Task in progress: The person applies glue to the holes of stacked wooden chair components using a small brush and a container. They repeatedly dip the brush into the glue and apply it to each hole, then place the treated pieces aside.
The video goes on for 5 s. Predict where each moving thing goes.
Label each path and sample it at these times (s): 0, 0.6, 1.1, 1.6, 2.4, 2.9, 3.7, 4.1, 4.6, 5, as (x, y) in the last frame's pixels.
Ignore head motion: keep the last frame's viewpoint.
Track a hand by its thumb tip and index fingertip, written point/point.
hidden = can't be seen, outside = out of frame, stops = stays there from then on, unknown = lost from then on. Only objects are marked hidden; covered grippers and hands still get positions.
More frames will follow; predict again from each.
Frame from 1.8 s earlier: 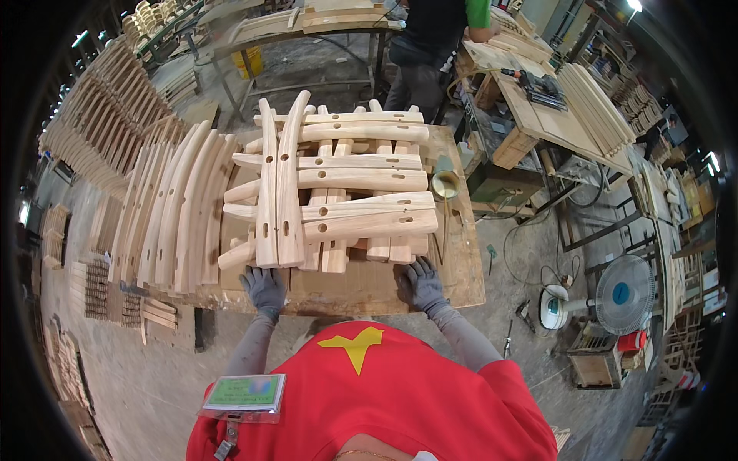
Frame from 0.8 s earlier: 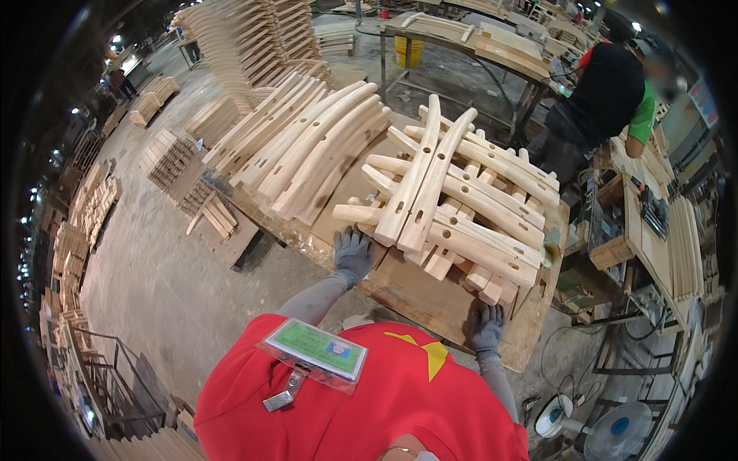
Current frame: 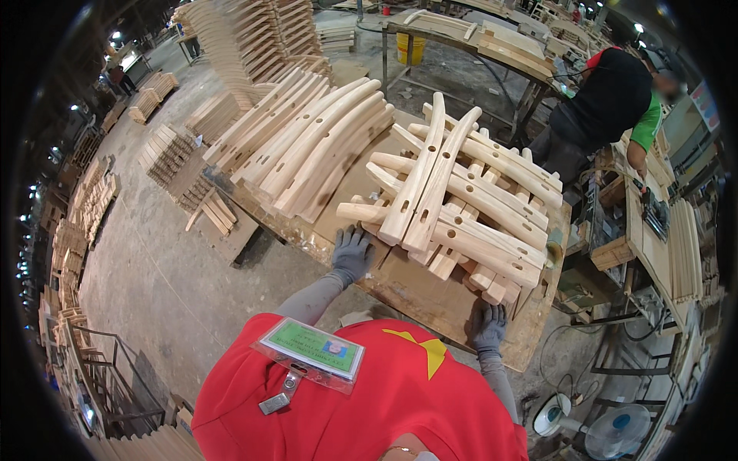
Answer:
pair of curved wooden chair parts: (429, 176) (429, 176) (429, 176) (429, 176) (435, 171) (476, 187) (510, 198) stops
curved wooden chair part: hidden hidden hidden hidden hidden hidden (261, 108) (283, 114) (434, 172) (452, 176)
curved wooden chair part: hidden hidden hidden hidden hidden hidden (324, 142) (331, 140) (472, 184) (468, 185)
left hand: (373, 248)/(368, 232) (370, 248)/(366, 231) (368, 246)/(364, 228) (366, 246)/(364, 228) (337, 253)/(343, 239) (315, 229)/(321, 207) (251, 130)/(253, 113) (278, 124)/(285, 104) (440, 193)/(438, 172) (329, 123)/(328, 115)
right hand: (476, 313)/(486, 300) (471, 318)/(485, 300) (470, 314)/(483, 301) (472, 313)/(481, 301) (415, 175)/(458, 154) (466, 187)/(492, 178) (309, 143)/(351, 117) (316, 139)/(348, 124) (467, 195)/(490, 188) (378, 137)/(394, 126)

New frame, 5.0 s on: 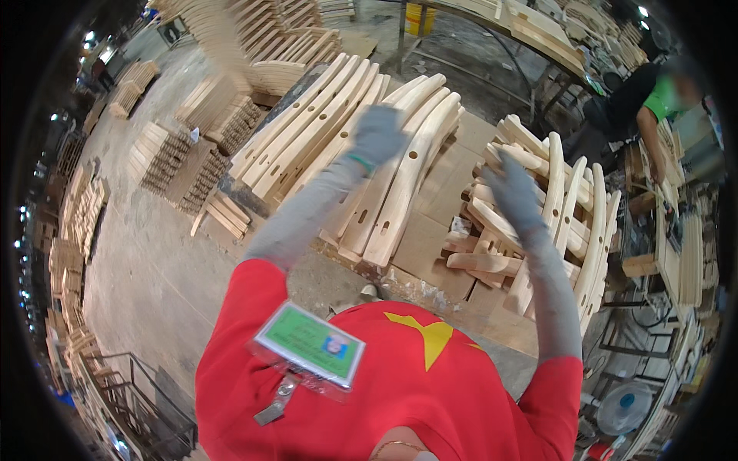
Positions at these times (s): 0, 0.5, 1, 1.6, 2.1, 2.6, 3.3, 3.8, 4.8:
pair of curved wooden chair parts: (602, 242) (602, 242) (602, 242) (602, 242) (602, 242) (602, 242) (589, 260) (626, 278) (574, 181)
curved wooden chair part: hidden (318, 120) (466, 167) (514, 181) stops
curved wooden chair part: hidden (383, 138) (520, 202) (525, 194) stops
curved wooden chair part: hidden hidden hidden (293, 131) (306, 108) (527, 195) (545, 216) (573, 240) (587, 249)
curved wooden chair part: hidden hidden hidden (403, 169) (411, 166) (551, 231) (557, 227) (585, 249) (598, 258)
left hand: (410, 137)/(402, 123) (303, 155)/(294, 131) (458, 193)/(450, 152) (328, 134)/(318, 127) (296, 134)/(289, 126) (517, 218)/(517, 180) (562, 234)/(554, 180) (596, 244)/(590, 205) (279, 152)/(263, 130)
right hand: (489, 171)/(497, 153) (368, 143)/(396, 110) (512, 200)/(524, 185) (402, 179)/(423, 162) (400, 157)/(434, 138) (547, 218)/(561, 217) (580, 236)/(606, 221) (632, 262)/(640, 254) (486, 178)/(492, 130)

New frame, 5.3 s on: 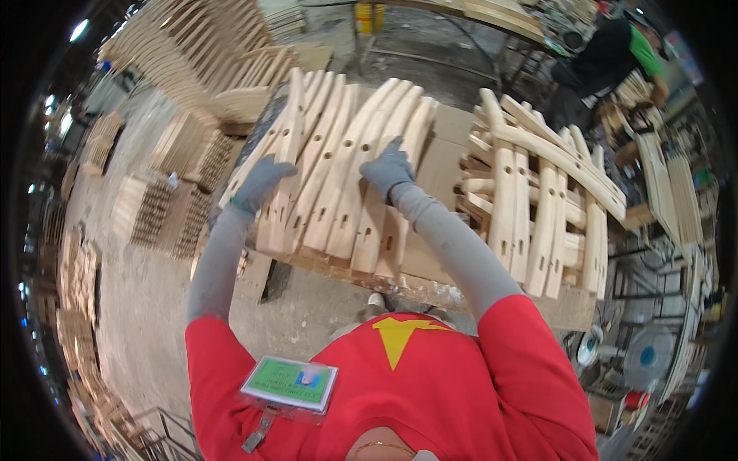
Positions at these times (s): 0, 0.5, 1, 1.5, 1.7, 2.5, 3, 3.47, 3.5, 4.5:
curved wooden chair part: (285, 156) (454, 182) (514, 199) (524, 187) (557, 203) stops
curved wooden chair part: (386, 173) (524, 175) (536, 185) (535, 170) (556, 182) stops
curved wooden chair part: hidden hidden hidden hidden (266, 157) (276, 154) (365, 180) (516, 260) (523, 263) (552, 261)
curved wooden chair part: hidden hidden hidden hidden (395, 190) (398, 176) (399, 178) (541, 242) (542, 244) (548, 230)
left hand: (288, 172)/(284, 161) (481, 224)/(480, 217) (572, 246)/(571, 246) (323, 202)/(313, 188) (255, 189)/(243, 175) (282, 182)/(281, 173) (402, 242)/(396, 214) (507, 326)/(515, 282) (504, 322)/(510, 279) (272, 165)/(264, 154)
right hand: (366, 167)/(401, 138) (524, 187)/(511, 136) (564, 214)/(557, 189) (546, 206)/(541, 173) (448, 202)/(437, 166) (382, 185)/(410, 166) (376, 202)/(421, 160) (558, 278)/(558, 239) (559, 279)/(560, 239) (349, 164)/(381, 138)

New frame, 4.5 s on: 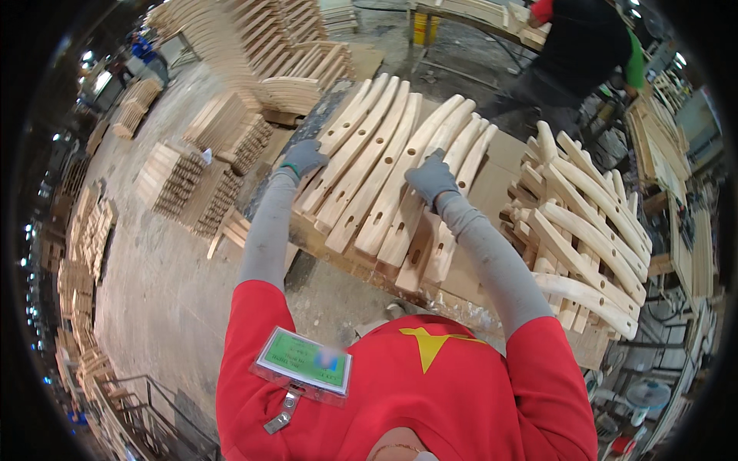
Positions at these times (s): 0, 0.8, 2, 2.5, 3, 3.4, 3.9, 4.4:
pair of curved wooden chair parts: (602, 198) (602, 198) (602, 198) (589, 191) (574, 166) stops
curved wooden chair part: (582, 296) (582, 296) (582, 296) (582, 296) (582, 296) (582, 296) (568, 299) (577, 302)
curved wooden chair part: (582, 267) (582, 267) (582, 267) (582, 267) (582, 267) (582, 267) (577, 277) (584, 282)
curved wooden chair part: (337, 141) (423, 179) (592, 280) (583, 286) (575, 280) (600, 244) (609, 241) (618, 248)
curved wooden chair part: (424, 184) (446, 179) (599, 258) (591, 261) (583, 255) (609, 230) (614, 225) (622, 232)
left hand: (327, 158)/(319, 145) (435, 240)/(439, 214) (604, 271)/(606, 242) (597, 259)/(591, 245) (584, 254)/(576, 239) (620, 259)/(612, 242) (585, 320)/(607, 279) (579, 313)/(605, 276)
right hand: (410, 172)/(442, 152) (436, 198)/(455, 165) unknown

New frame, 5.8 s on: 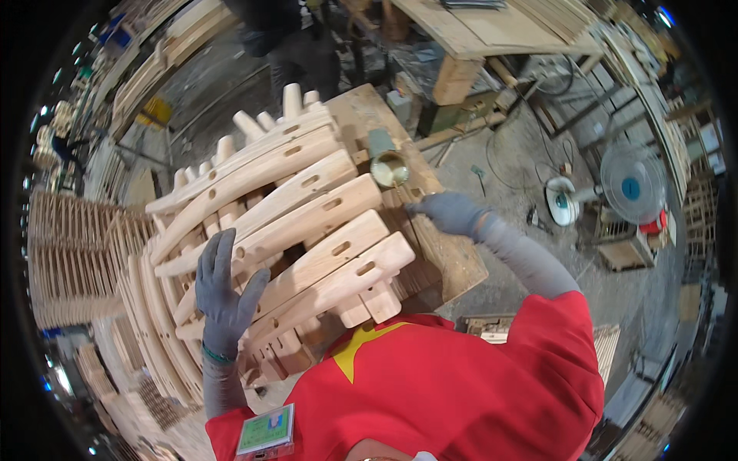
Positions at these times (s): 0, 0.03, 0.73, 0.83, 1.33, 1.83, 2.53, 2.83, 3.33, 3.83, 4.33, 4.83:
glue cup with green handle: (389, 169) (389, 169) (390, 165) (392, 160) (325, 273) (237, 300) (239, 267) (218, 251) (212, 250) (213, 252) (211, 257) (231, 256)
thin glue brush: (418, 209) (418, 209) (380, 179) (371, 172) (291, 114) (296, 282) (294, 219) (327, 76) (327, 70) (296, 79) (296, 91) (285, 217)
left hand: (263, 271)/(229, 231) (264, 267)/(232, 227) (241, 288)/(222, 259) (247, 289)/(236, 260) (239, 272)/(299, 227) (253, 317)/(200, 275) (232, 283)/(214, 233) (245, 257)/(198, 229) (226, 257)/(190, 236) (224, 260)/(192, 237) (207, 268)/(186, 240) (183, 264)/(200, 227)
right hand: (428, 210)/(411, 202) (423, 215)/(412, 207) (376, 126)/(375, 119) (386, 112)/(385, 109) (329, 112)/(304, 112) (298, 302)/(276, 274) (288, 218)/(283, 209) (314, 76)/(316, 78) (305, 74)/(314, 76) (277, 92)/(294, 83) (276, 126)/(274, 118) (270, 230)/(268, 214)

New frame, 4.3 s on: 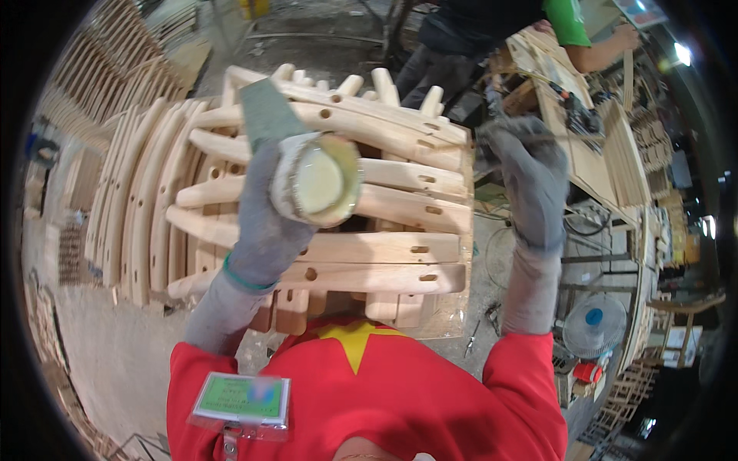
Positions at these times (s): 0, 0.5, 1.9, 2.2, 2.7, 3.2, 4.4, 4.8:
glue cup with green handle: (316, 179) (343, 197) (335, 182) (333, 181) (360, 212) (346, 186) (346, 190) (371, 215)
thin glue brush: (525, 138) (461, 213) (453, 121) (488, 136) (485, 232) (507, 177) (469, 155) (495, 238)
left hand: (319, 188)/(309, 141) (299, 163)/(345, 145) (329, 189)/(316, 146) (312, 173)/(318, 144) (314, 172)/(359, 158) (303, 164)/(334, 148) (345, 199)/(329, 149) (351, 205)/(361, 160)
right hand: (490, 142)/(485, 131) (441, 212)/(437, 196) (436, 114)/(445, 113) (473, 132)/(476, 132) (450, 237)/(447, 218) (497, 169)/(495, 168) (448, 154)/(453, 158) (472, 241)/(474, 222)

